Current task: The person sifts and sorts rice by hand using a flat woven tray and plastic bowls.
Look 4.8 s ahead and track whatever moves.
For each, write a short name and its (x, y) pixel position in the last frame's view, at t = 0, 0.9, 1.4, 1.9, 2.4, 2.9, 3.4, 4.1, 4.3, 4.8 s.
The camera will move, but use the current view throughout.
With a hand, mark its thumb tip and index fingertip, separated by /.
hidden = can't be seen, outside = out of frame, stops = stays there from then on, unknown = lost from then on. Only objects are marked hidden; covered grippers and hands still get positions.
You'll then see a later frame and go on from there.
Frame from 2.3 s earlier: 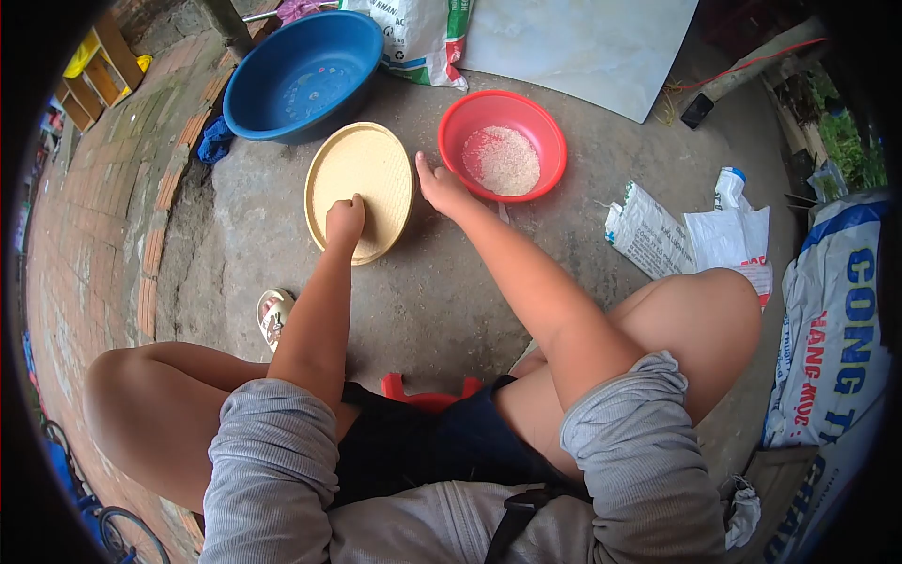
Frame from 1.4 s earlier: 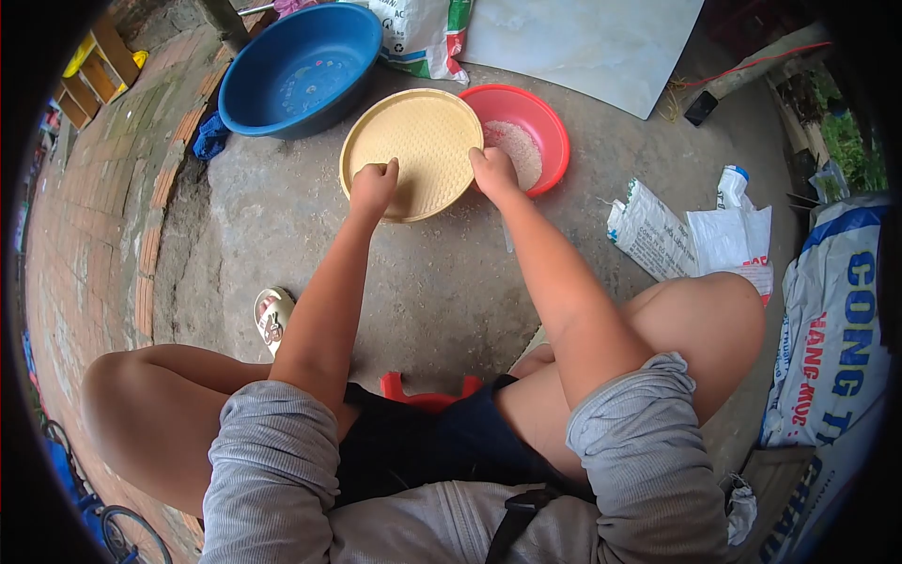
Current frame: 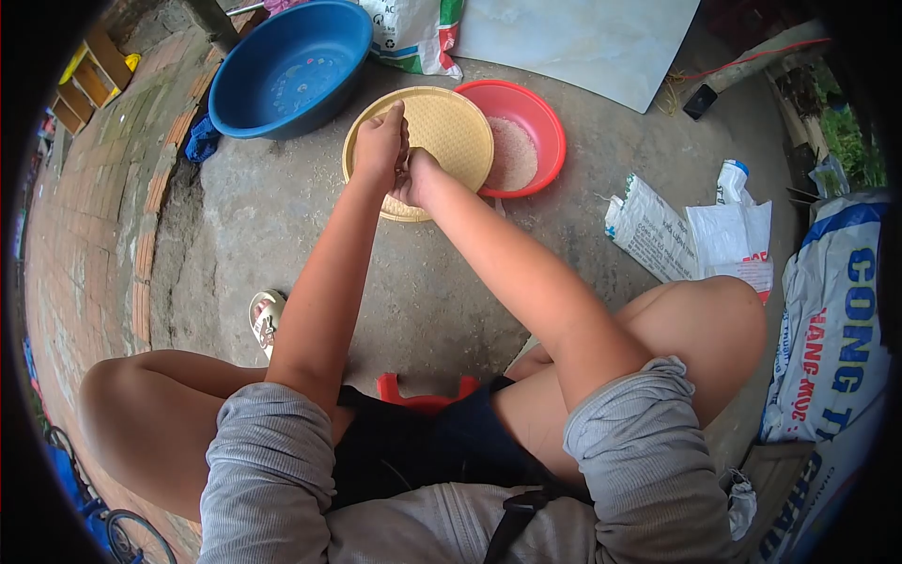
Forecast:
left hand: (400, 105)/(402, 129) (405, 98)/(416, 122) (395, 123)/(413, 133) (404, 143)/(413, 137) (395, 146)/(414, 144) (399, 148)/(414, 144) (403, 136)/(407, 145) (423, 92)/(429, 128) (432, 81)/(437, 123) (429, 78)/(435, 116)
right hand: (411, 152)/(388, 152) (422, 143)/(411, 148) (468, 117)/(450, 132) (445, 130)/(437, 137) (423, 133)/(420, 133) (412, 146)/(407, 146) (408, 128)/(413, 131) (446, 110)/(435, 129) (422, 129)/(412, 135) (425, 138)/(422, 144)

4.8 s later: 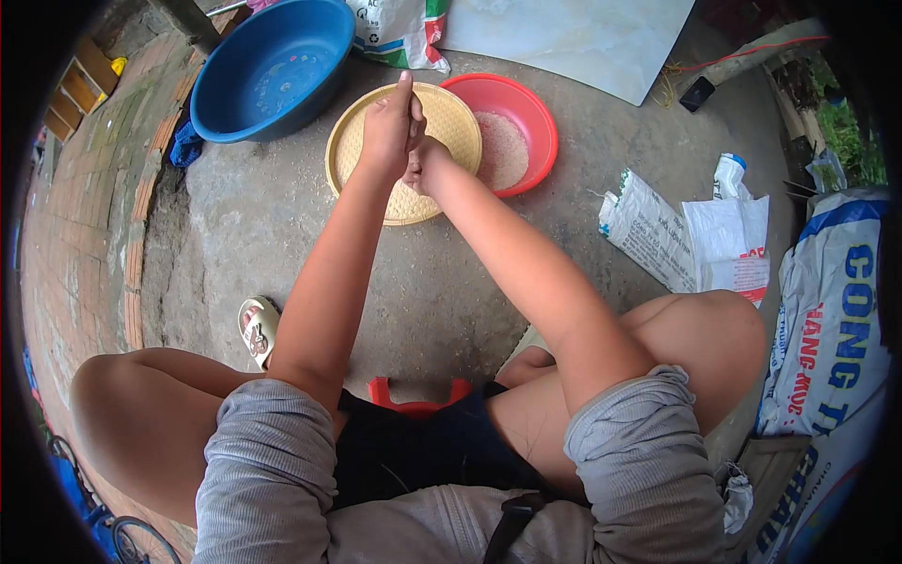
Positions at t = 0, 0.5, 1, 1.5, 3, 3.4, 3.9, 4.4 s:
round yellow woven tray: (403, 152) (403, 152) (403, 152) (403, 152) (432, 144) (398, 146) (392, 151) (403, 163)
left hand: (409, 76)/(416, 117) (410, 135)/(424, 130) (410, 143)/(423, 124) (428, 144)/(428, 137) (357, 150)/(355, 148) (324, 151)/(324, 151) (322, 162)/(325, 163) (333, 174)/(332, 179)
right hand: (410, 137)/(407, 144) (438, 125)/(437, 131) (438, 129)/(432, 127) (462, 127)/(460, 121) (506, 122)/(509, 124) (471, 123)/(479, 124) (464, 121)/(470, 121) (469, 133)/(476, 130)

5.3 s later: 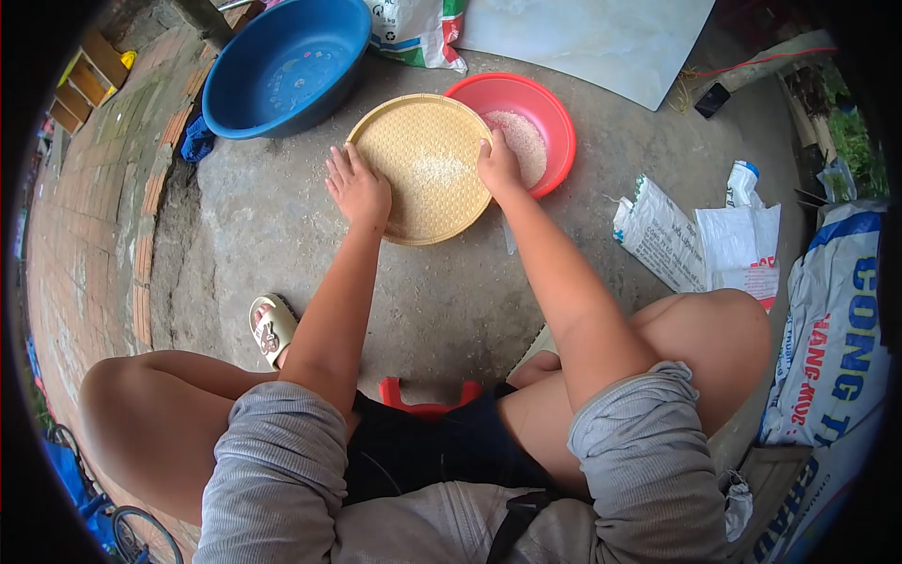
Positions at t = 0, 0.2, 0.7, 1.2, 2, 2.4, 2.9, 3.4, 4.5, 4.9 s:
left hand: (370, 167)/(346, 144) (403, 163)/(379, 139) (440, 185)/(433, 162) (333, 175)/(330, 168) (333, 202)/(336, 195) (332, 196)/(333, 190) (338, 186)/(335, 183) (337, 188)/(333, 184) (404, 181)/(402, 177) (392, 167)/(390, 163)
right hand: (483, 140)/(491, 140) (482, 140)/(489, 139) (483, 141)/(490, 139) (475, 152)/(473, 141) (462, 180)/(455, 177) (468, 172)/(462, 164) (524, 136)/(527, 128) (484, 142)/(489, 147) (484, 147)/(489, 152) (470, 140)/(480, 126)

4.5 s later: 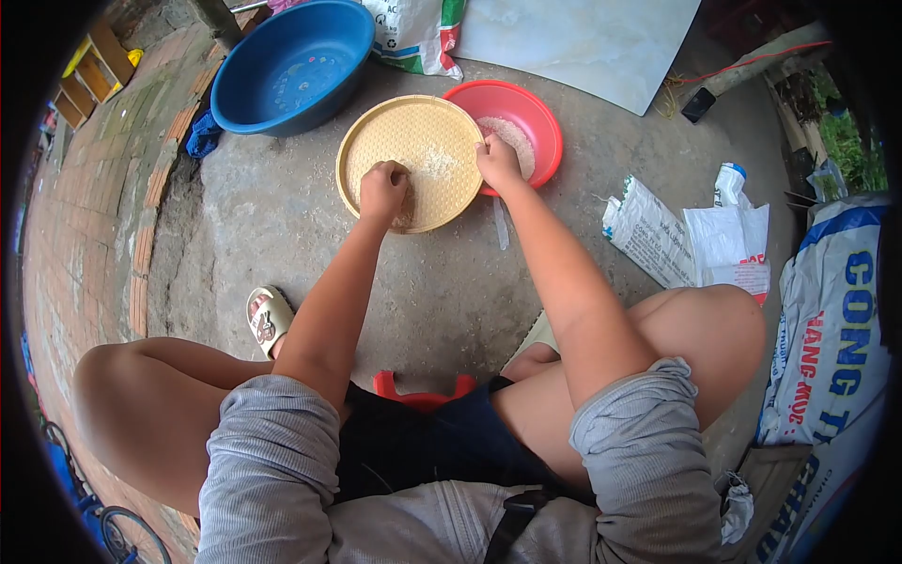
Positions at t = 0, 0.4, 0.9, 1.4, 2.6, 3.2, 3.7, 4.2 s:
left hand: (402, 175)/(400, 172) (391, 163)/(390, 160) (417, 146)/(419, 143) (391, 150)/(393, 146) (402, 176)/(401, 168) (403, 173)/(403, 170) (389, 151)/(402, 150) (445, 133)/(445, 149)
right hand: (478, 145)/(483, 150) (465, 138)/(474, 125) (424, 141)/(414, 145) (467, 118)/(464, 117) (453, 163)/(443, 156) (463, 163)/(458, 153) (400, 158)/(396, 151) (428, 143)/(421, 147)

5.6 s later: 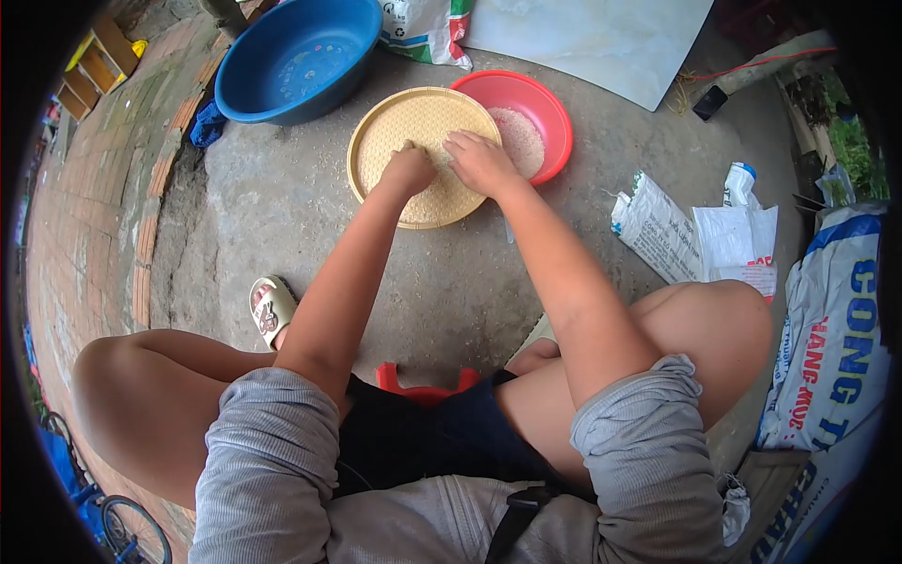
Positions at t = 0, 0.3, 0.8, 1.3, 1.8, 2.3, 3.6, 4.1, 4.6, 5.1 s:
left hand: (429, 169)/(422, 157) (429, 168)/(422, 157) (421, 137)/(426, 143) (395, 142)/(413, 143) (399, 136)/(418, 138) (441, 123)/(452, 131) (527, 107)/(519, 104) (414, 94)/(410, 92) (409, 155)/(402, 137) (440, 152)/(436, 133)
right hand: (454, 160)/(446, 143) (454, 162)/(449, 159) (447, 153)/(439, 147) (443, 85)/(435, 76) unknown

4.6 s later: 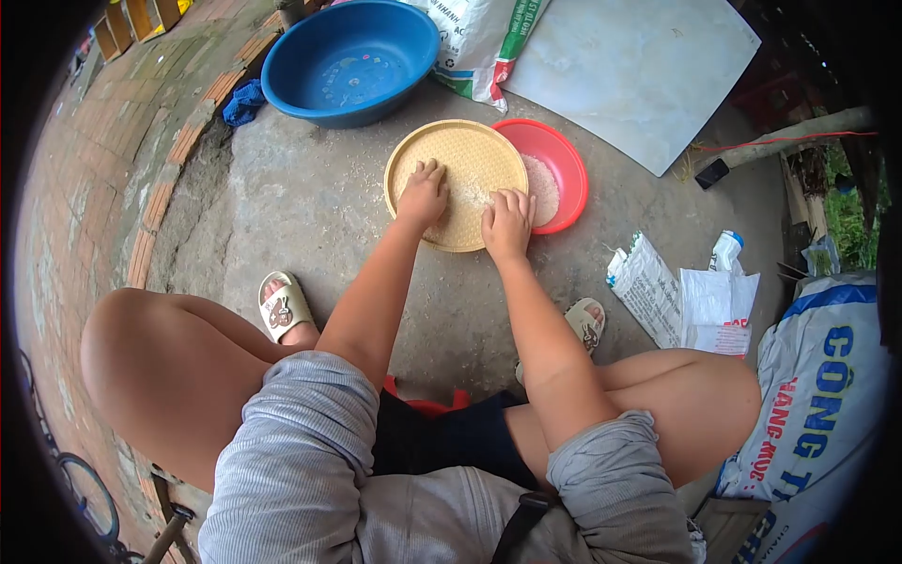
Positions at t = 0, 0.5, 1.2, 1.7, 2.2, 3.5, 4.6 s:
round yellow woven tray: (455, 185) (455, 185) (455, 185) (455, 185) (440, 183) (439, 195) (439, 195)
left hand: (445, 186)/(441, 167) (475, 189)/(473, 171) (439, 149)/(462, 145) (513, 163)/(501, 144) (414, 139)/(406, 117) (492, 171)/(492, 159) (475, 196)/(471, 196)
right hand: (490, 208)/(497, 194) (485, 205)/(484, 203) (455, 161)/(448, 157) (505, 145)/(476, 139) (500, 164)/(483, 159) (520, 157)/(496, 158) (525, 161)/(505, 160)

